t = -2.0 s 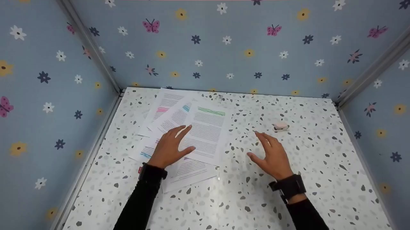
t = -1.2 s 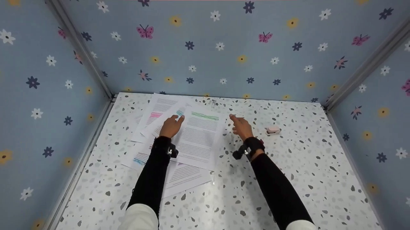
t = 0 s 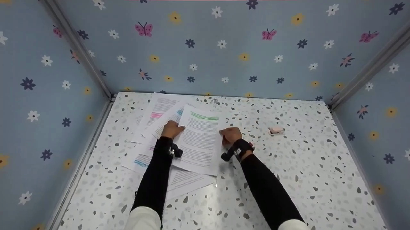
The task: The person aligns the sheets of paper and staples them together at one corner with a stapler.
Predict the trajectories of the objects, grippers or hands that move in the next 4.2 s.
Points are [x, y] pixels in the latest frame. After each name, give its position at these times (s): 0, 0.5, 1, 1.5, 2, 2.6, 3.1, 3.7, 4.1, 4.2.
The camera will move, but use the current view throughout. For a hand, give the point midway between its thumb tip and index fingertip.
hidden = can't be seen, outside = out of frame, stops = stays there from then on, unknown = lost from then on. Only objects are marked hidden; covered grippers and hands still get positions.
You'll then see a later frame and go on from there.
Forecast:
green-highlighted paper sheet: [199, 139] [206, 129] [223, 123] [245, 128] [252, 147] [248, 162] [247, 164] stops
left hand: [176, 124] [179, 118] [198, 113] [217, 119] [224, 138] [220, 153] stops
right hand: [216, 130] [224, 117] [242, 109] [262, 115] [268, 133] [264, 149] [262, 151] stops

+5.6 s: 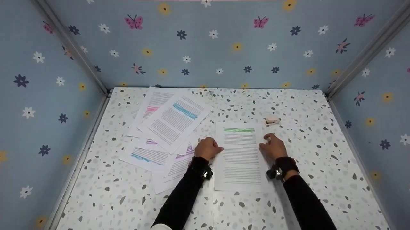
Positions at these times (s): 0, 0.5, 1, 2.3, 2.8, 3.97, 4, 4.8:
blue-highlighted paper sheet: [176, 119] [176, 119] [176, 119] [182, 131] [182, 141] stops
pink-highlighted paper sheet: [151, 111] [151, 111] [151, 111] [155, 117] [151, 129] [147, 131] stops
left hand: [216, 146] [215, 146] [202, 124] [179, 134] [181, 149] [152, 127] [152, 127] [156, 132]
right hand: [258, 138] [258, 138] [259, 132] [252, 128] [245, 132] [207, 129] [207, 129] [200, 135]

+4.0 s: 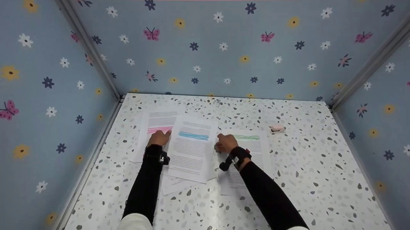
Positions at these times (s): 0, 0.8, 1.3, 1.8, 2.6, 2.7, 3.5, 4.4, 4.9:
blue-highlighted paper sheet: [191, 148] [191, 147] [193, 138] [205, 125] [241, 137] [244, 139] [248, 156] [247, 161] [247, 161]
left hand: [162, 131] [166, 136] [167, 130] [178, 119] [214, 130] [216, 131] [222, 149] [220, 155] [220, 155]
right hand: [214, 134] [208, 140] [210, 130] [222, 116] [260, 128] [261, 129] [266, 147] [265, 151] [265, 151]

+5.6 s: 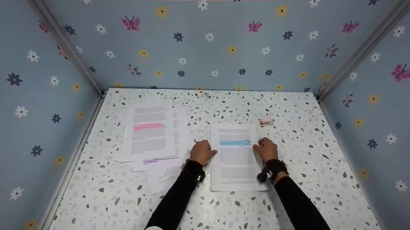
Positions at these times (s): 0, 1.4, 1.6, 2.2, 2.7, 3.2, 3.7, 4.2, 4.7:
pink-highlighted paper sheet: [149, 130] [149, 130] [149, 130] [149, 130] [149, 131] [151, 132] [176, 134] [181, 134] [182, 134]
left hand: [209, 149] [209, 148] [209, 149] [195, 130] [162, 129] [164, 130] [187, 136] [180, 127] [151, 122]
right hand: [252, 142] [252, 140] [252, 140] [256, 136] [256, 136] [251, 135] [237, 130] [228, 127] [213, 120]

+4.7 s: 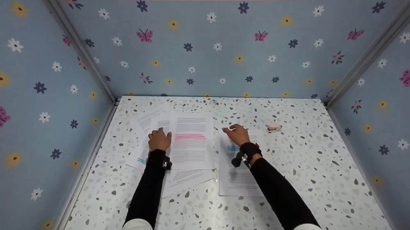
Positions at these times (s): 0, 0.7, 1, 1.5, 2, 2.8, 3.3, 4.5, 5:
pink-highlighted paper sheet: [190, 139] [190, 139] [189, 141] [189, 142] [190, 143] [209, 129] [234, 140] [244, 160] [243, 161]
left hand: [162, 128] [164, 129] [165, 131] [166, 133] [166, 133] [182, 123] [210, 134] [219, 154] [217, 149]
right hand: [222, 126] [211, 132] [208, 135] [205, 138] [206, 137] [229, 125] [254, 135] [263, 154] [261, 153]

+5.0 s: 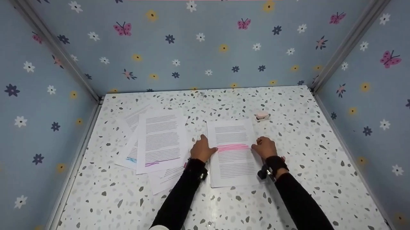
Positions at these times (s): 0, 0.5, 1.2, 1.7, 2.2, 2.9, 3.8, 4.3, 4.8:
purple-highlighted paper sheet: [161, 140] [161, 140] [161, 140] [161, 140] [161, 140] [169, 138] [176, 139] stops
left hand: [207, 141] [204, 138] [206, 137] [197, 128] [160, 124] [165, 134] [150, 130] stops
right hand: [251, 143] [250, 140] [251, 140] [251, 132] [225, 119] [202, 123] [195, 126] [196, 125] unknown

